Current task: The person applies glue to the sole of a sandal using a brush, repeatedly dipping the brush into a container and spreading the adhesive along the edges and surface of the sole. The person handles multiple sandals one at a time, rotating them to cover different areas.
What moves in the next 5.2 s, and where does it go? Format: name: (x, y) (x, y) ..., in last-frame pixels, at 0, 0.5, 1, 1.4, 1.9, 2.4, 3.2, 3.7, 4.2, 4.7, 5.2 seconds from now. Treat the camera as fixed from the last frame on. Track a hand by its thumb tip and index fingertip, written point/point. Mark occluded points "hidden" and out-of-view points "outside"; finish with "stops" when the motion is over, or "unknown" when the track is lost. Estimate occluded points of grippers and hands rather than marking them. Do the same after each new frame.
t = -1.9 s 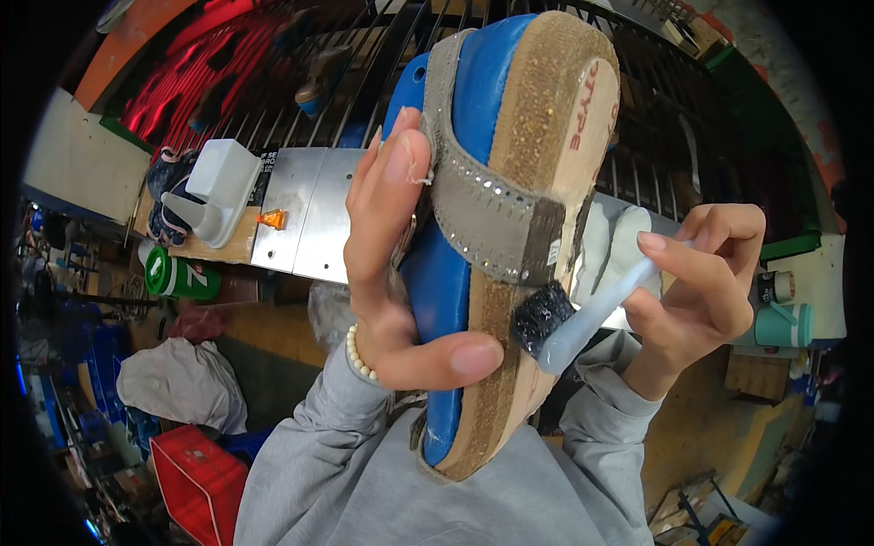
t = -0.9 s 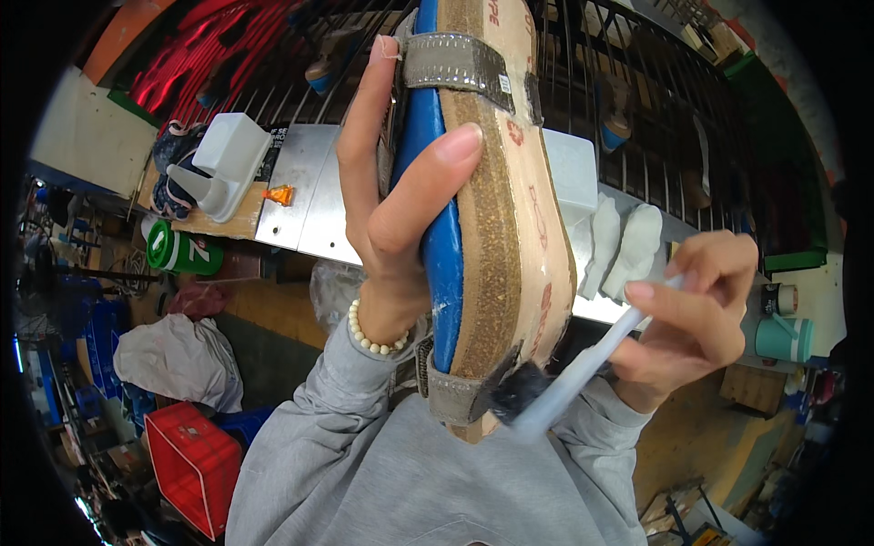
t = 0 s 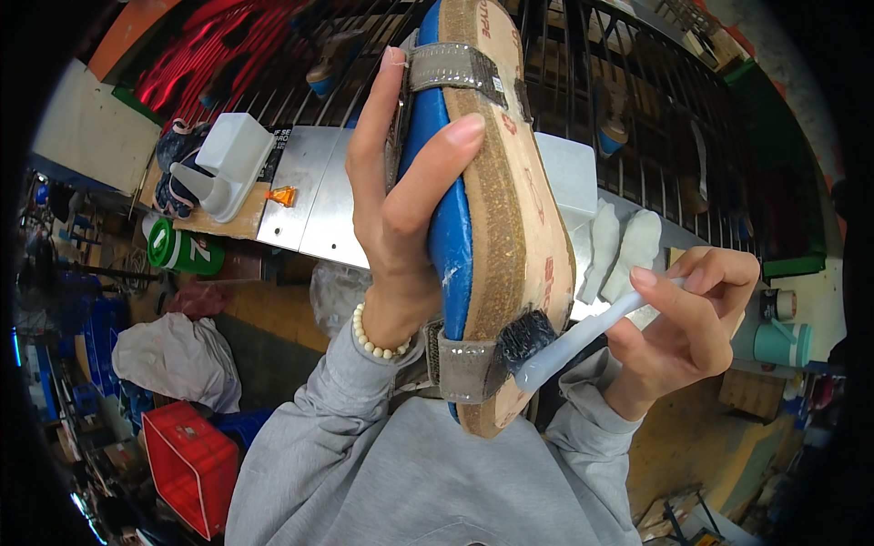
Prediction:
cork sandal with grey straps on blue last: (492, 218) (488, 217) (534, 244) (539, 254) (292, 177) (385, 193) (414, 192) (422, 202) (424, 219) (442, 221) (453, 225)
pale blue glue brush with black bristles: (579, 336) (562, 373) (632, 209) (623, 257) (577, 259) (593, 290) (565, 348) (535, 332) (525, 358) (552, 344) (518, 328)
left hand: (525, 187)/(469, 126) (512, 179)/(455, 114) (476, 334)/(411, 144) (476, 330)/(426, 144) (315, 203)/(259, 155) (391, 174)/(290, 130) (446, 163)/(354, 126) (443, 188)/(351, 125) (396, 181)/(373, 116) (474, 205)/(390, 119) (480, 200)/(408, 126)
right hand: (563, 333)/(639, 278) (558, 357)/(613, 299) (640, 231)/(683, 190) (634, 265)/(675, 206) (585, 273)/(602, 265) (586, 293)/(601, 276) (531, 353)/(585, 292) (532, 346)/(577, 292) (531, 353)/(569, 301) (550, 342)/(582, 291) (538, 320)/(568, 270)

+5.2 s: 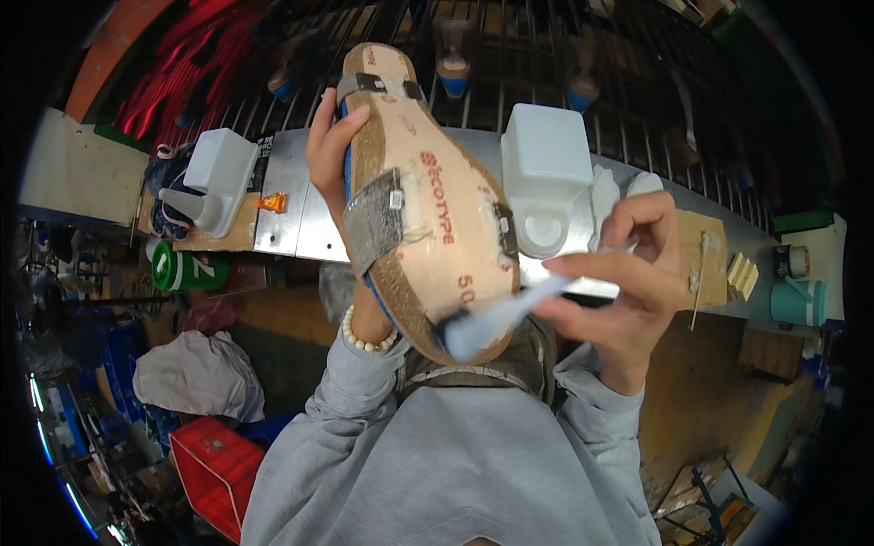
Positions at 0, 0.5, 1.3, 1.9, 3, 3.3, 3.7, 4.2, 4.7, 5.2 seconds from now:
cork sandal with grey straps on blue last: (423, 212) (431, 196) (336, 90) (353, 60) (275, 55) stops
cork sandal with grey straps on blue last: (452, 59) (452, 59) (452, 59) (452, 59) (342, 55) (349, 158) (282, 219) (429, 219) (481, 245) (417, 241)
pale blue glue brush with black bristles: (505, 314) (507, 275) (658, 216) (680, 264) (689, 259) (583, 235) (572, 233) (626, 228) (568, 159) (563, 288)
left hand: (452, 181)/(362, 117) (472, 192)/(366, 124) (312, 121)/(363, 110) (326, 83)/(339, 85) (277, 66)/(351, 33) (280, 146)/(391, 120) (234, 198)/(319, 146) (328, 207)/(403, 157) (396, 237)/(458, 189) (324, 180)/(426, 163)
right hand: (527, 303)/(553, 246) (537, 267)/(566, 216) (657, 236)/(648, 238) (674, 280)/(661, 279) (674, 268)/(662, 265) (615, 250)/(617, 238) (590, 249)/(598, 236) (636, 232)/(646, 207) (597, 209)/(621, 159) (584, 297)/(591, 271)

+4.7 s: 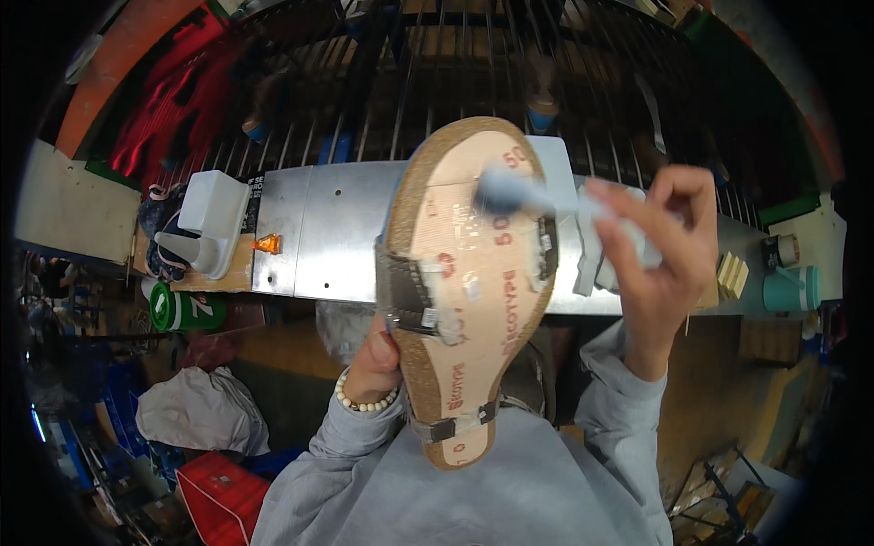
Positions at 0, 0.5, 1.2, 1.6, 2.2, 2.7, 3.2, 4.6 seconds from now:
cork sandal with grey straps on blue last: (467, 287) (407, 285) (273, 289) (368, 266) (475, 272) (507, 283) (510, 284) (505, 292)
pale blue glue brush with black bristles: (544, 199) (550, 317) (556, 261) (594, 261) (545, 286) (580, 188) (594, 309) (578, 281)
left hand: (385, 289)/(442, 231) (314, 230)/(410, 205) (205, 304)/(305, 243) (283, 273)/(335, 206) (436, 396)/(466, 269) (468, 445)/(471, 257) (488, 466)/(480, 223) (480, 435)/(503, 268)
right hand: (575, 244)/(594, 196) (572, 323)/(576, 298) (578, 274)/(588, 263) (590, 272)/(598, 260) (555, 315)/(614, 241) (614, 234)/(659, 192) (573, 309)/(629, 235) (598, 304)/(638, 229)

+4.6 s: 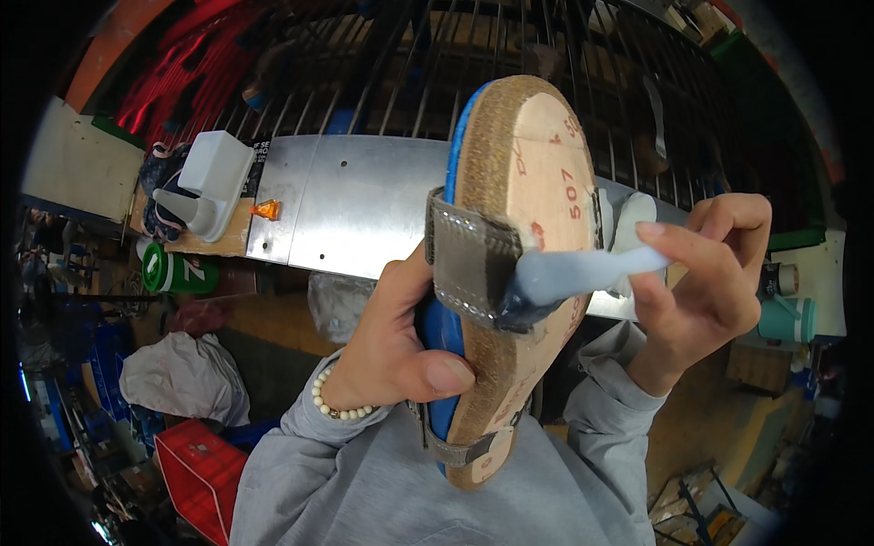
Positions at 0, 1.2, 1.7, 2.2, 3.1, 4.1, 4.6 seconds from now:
cork sandal with grey straps on blue last: (508, 273) (503, 269) (477, 257) (335, 204) (338, 202) (424, 235) (446, 240)
pale blue glue brush with black bristles: (584, 272) (584, 384) (580, 386) (550, 329) (546, 352) (551, 367) (570, 367)
left hand: (465, 425)/(506, 252) (476, 301)/(484, 197) (455, 183)/(451, 136) (228, 221)/(208, 162) (237, 164)/(237, 138) (387, 144)/(349, 137) (410, 156)/(383, 157)
right hand: (603, 298)/(651, 226) (575, 375)/(630, 307) (580, 353)/(624, 291) (568, 343)/(608, 283) (550, 356)/(590, 302) (557, 360)/(587, 302) (563, 362)/(585, 303)

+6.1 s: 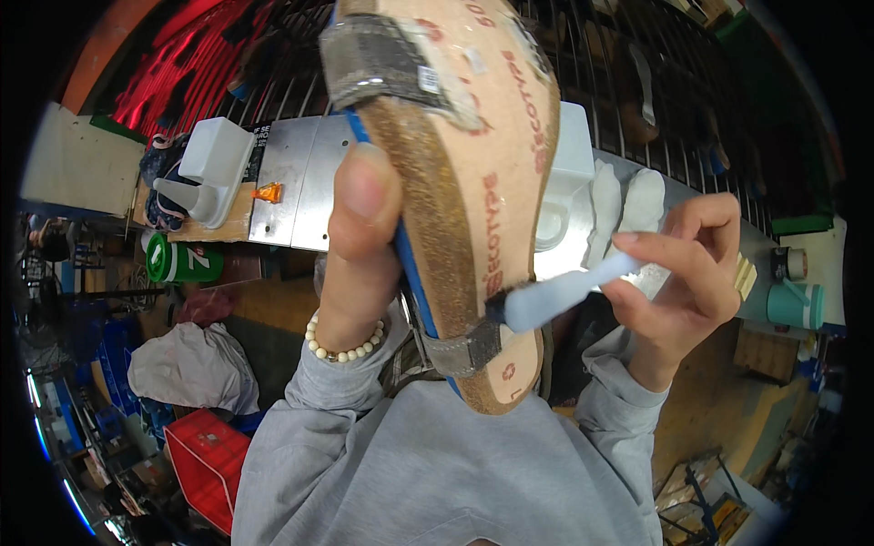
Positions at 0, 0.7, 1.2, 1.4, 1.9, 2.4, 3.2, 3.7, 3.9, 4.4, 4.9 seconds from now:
cork sandal with grey straps on blue last: (457, 198) (325, 131) (316, 171) (447, 164) (541, 203) (573, 222) (531, 180) (571, 193) (564, 192) (533, 186) (512, 194)
pale blue glue brush with black bristles: (567, 289) (593, 228) (572, 251) (638, 250) (676, 195) (698, 265) (643, 269) (673, 250) (656, 278) (630, 321) (613, 352)
left hand: (354, 159)/(428, 89) (161, 246)/(213, 126) (326, 136)/(213, 87) (381, 167)/(342, 56) (501, 318)/(420, 79) (526, 340)/(487, 87) (493, 213)/(377, 23) (540, 248)/(375, 24) (559, 240)/(432, 22) (534, 128)/(434, 56) (552, 134)/(432, 42)
right hand: (580, 295)/(623, 237) (607, 237)/(622, 226) (592, 251)/(602, 242) (627, 263)/(653, 225) (680, 239)/(748, 182) (685, 281)/(753, 194) (646, 282)/(703, 213) (668, 253)/(725, 178) (649, 284)/(702, 195) (607, 324)/(678, 238) (602, 317)/(669, 245)

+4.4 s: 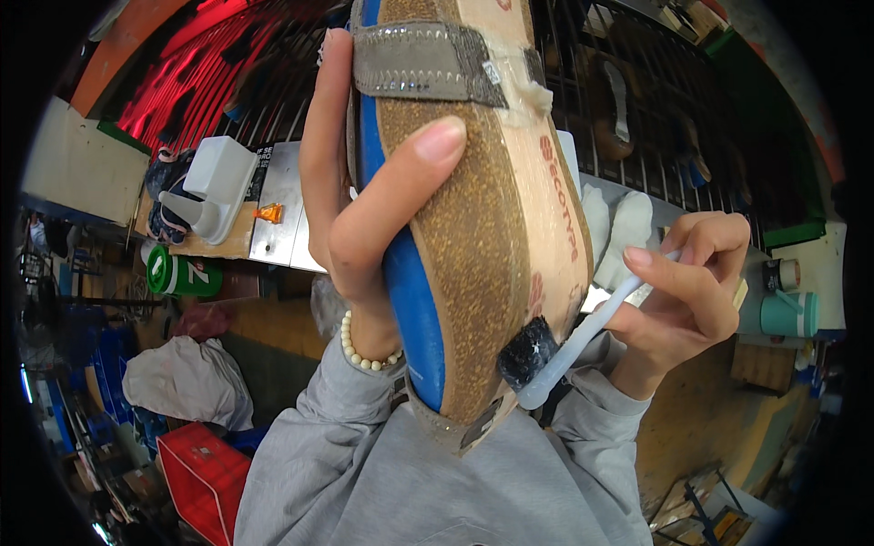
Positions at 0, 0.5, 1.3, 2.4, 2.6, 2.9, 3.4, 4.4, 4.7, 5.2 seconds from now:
cork sandal with grey straps on blue last: (471, 212) (455, 220) (447, 223) (339, 209) (364, 192) (369, 194) (363, 193) (422, 232) (425, 236) (460, 233)
pale blue glue brush with black bristles: (582, 336) (566, 366) (562, 321) (557, 275) (548, 317) (521, 294) (513, 361) (536, 324) (542, 332) (538, 217)
left hand: (478, 158)/(377, 104) (497, 162)/(379, 90) (453, 150)/(403, 92) (304, 207)/(266, 144) (391, 169)/(283, 130) (369, 154)/(278, 127) (367, 158)/(269, 134) (459, 211)/(389, 126) (468, 201)/(410, 123) (477, 208)/(415, 146)
right hand: (562, 339)/(629, 253) (557, 332)/(620, 261) (546, 321)/(608, 240) (566, 279)/(580, 267) (542, 332)/(573, 281) (519, 324)/(567, 260) (512, 350)/(561, 286) (537, 338)/(578, 278) (547, 329)/(582, 273) (555, 270)/(589, 234)

